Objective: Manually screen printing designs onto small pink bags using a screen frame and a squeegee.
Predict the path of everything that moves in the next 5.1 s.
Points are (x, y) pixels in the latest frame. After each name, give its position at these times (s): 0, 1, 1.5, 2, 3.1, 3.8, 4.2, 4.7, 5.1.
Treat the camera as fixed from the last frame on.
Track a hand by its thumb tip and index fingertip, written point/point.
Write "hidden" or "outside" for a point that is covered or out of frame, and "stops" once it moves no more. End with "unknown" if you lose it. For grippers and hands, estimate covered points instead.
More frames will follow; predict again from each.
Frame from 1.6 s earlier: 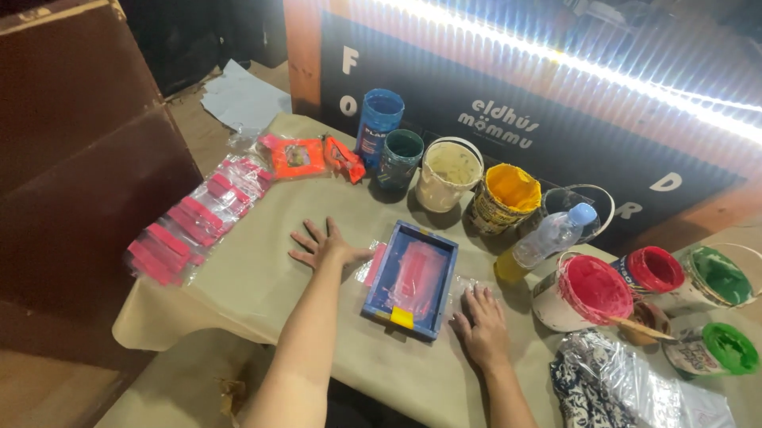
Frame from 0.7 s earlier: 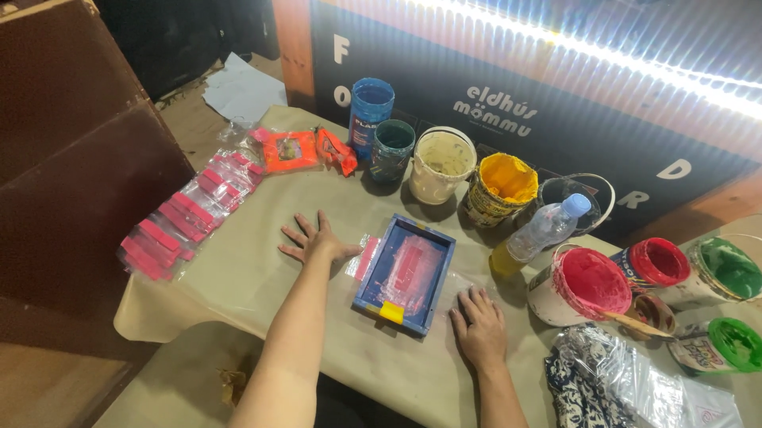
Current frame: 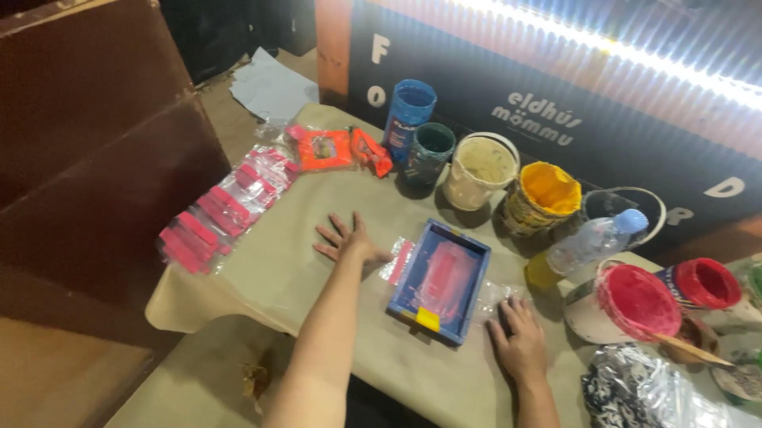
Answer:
left hand: (393, 260)/(352, 213) (388, 260)/(353, 213) (388, 261)/(354, 213) (388, 260)/(354, 214) (387, 262)/(353, 214) (419, 272)/(416, 248) (410, 281)/(412, 253) (405, 277)/(407, 265) (405, 277)/(407, 266)
right hand: (490, 323)/(501, 301) (469, 308)/(488, 293) (479, 314)/(497, 293) (473, 312)/(488, 288) (461, 310)/(479, 292) (426, 329)/(430, 313) (478, 309)/(477, 293) stops

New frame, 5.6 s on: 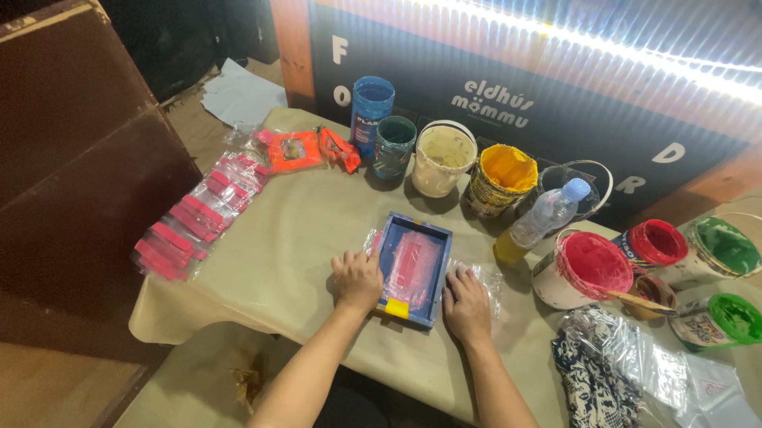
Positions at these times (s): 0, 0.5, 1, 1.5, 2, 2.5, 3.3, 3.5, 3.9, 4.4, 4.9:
small yellow squeegee: (398, 308) (398, 308) (424, 263) (414, 257) (411, 271) (407, 270) (406, 279) (401, 294) (400, 290) (407, 259) (412, 263)
right hand: (445, 288)/(448, 273) (393, 324)/(401, 301) (426, 262)/(427, 261) (418, 266)/(412, 264) (419, 282)/(415, 283) (416, 276)/(412, 276) (414, 289)/(412, 289) (415, 310)/(413, 311) (412, 295)/(410, 299) (415, 266)/(414, 269) (415, 280)/(407, 283)

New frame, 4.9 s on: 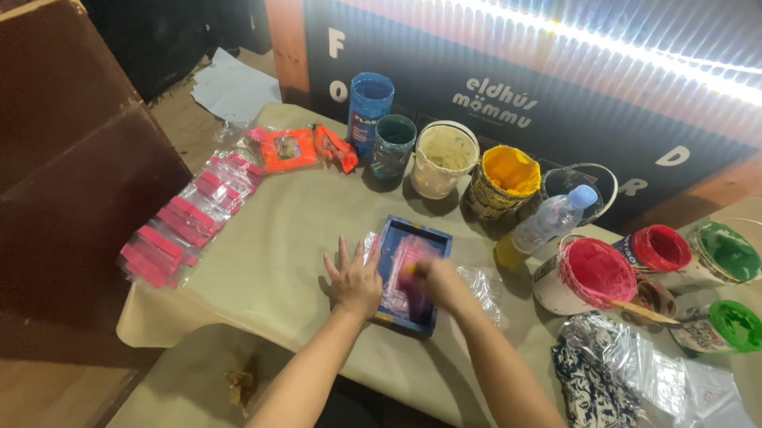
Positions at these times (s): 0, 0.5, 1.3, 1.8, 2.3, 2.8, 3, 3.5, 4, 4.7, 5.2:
small yellow squeegee: (412, 270) (394, 294) (416, 275) (396, 295) (418, 310) (411, 292) (413, 294) (397, 309) (410, 278) (406, 291) (405, 256)
right hand: (414, 287)/(406, 289) (403, 306)/(400, 307) (420, 286)/(424, 286) (406, 295)/(400, 296) (419, 309)/(423, 315) (414, 298)/(418, 302) (419, 288)/(423, 297) (410, 317)/(409, 320) (410, 289)/(415, 283) (413, 300)/(414, 306) (409, 264)/(407, 269)

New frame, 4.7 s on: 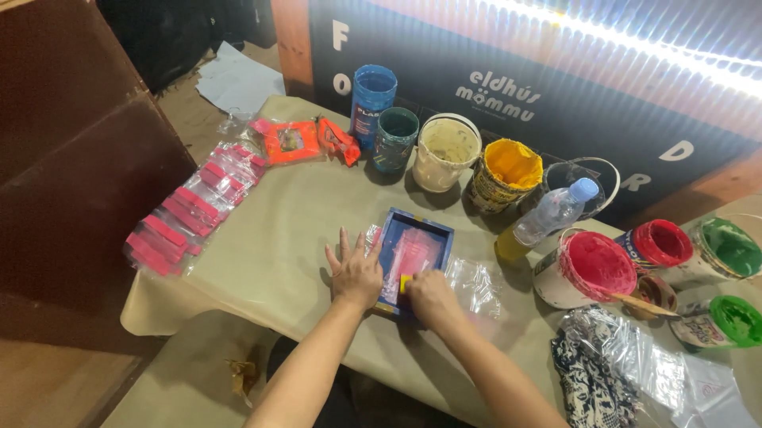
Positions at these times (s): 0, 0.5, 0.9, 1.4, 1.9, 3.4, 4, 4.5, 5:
small yellow squeegee: (406, 283) (405, 247) (413, 270) (406, 298) (408, 271) (422, 227) (425, 239) (398, 295) (409, 248)
right hand: (413, 291)/(414, 298) (409, 255)/(407, 260) (421, 275)/(418, 271) (415, 303)/(415, 311) (417, 281)/(413, 279) (430, 230)/(427, 233) (426, 249)/(424, 251) (407, 302)/(406, 304) (419, 255)/(414, 256)

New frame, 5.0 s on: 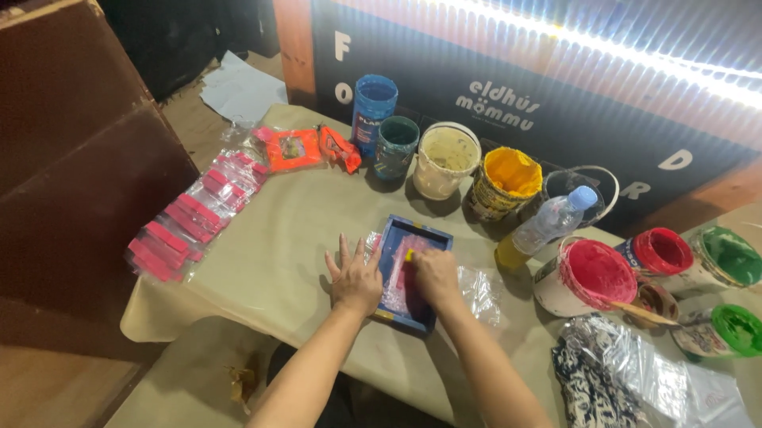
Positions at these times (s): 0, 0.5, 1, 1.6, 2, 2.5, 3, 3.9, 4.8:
small yellow squeegee: (410, 256) (393, 312) (400, 338) stops
left hand: (374, 271)/(380, 252) (373, 272)/(378, 253) (362, 269)/(356, 262) (374, 278)/(370, 269) stops
right hand: (419, 263)/(415, 264) (399, 314)/(397, 314) (451, 305)/(462, 282) (445, 309)/(451, 291) stops

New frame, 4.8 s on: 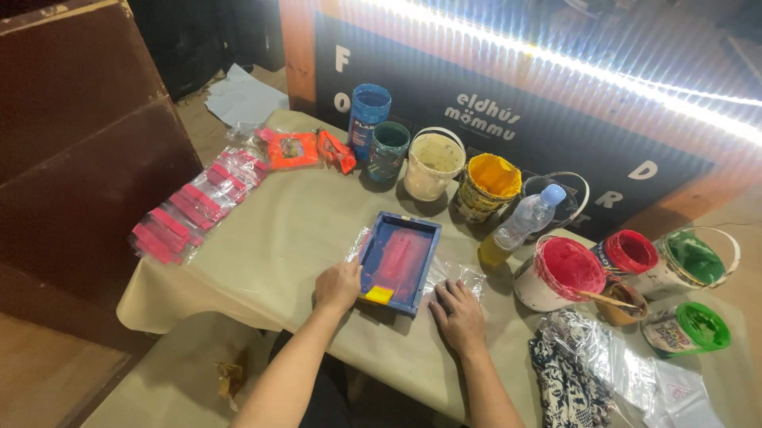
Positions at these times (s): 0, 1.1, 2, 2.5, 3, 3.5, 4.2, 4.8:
blue screen printing frame: (399, 263) (397, 261) (411, 279) (442, 279) (440, 278) (436, 278) stops
left hand: (361, 267)/(360, 262) (358, 267)/(357, 265) (371, 283)/(368, 284) (410, 320)/(406, 291) (398, 319)/(408, 303) stops
right hand: (431, 303)/(437, 287) (432, 303)/(438, 287) (448, 316)/(447, 300) (463, 314)/(475, 301) stops

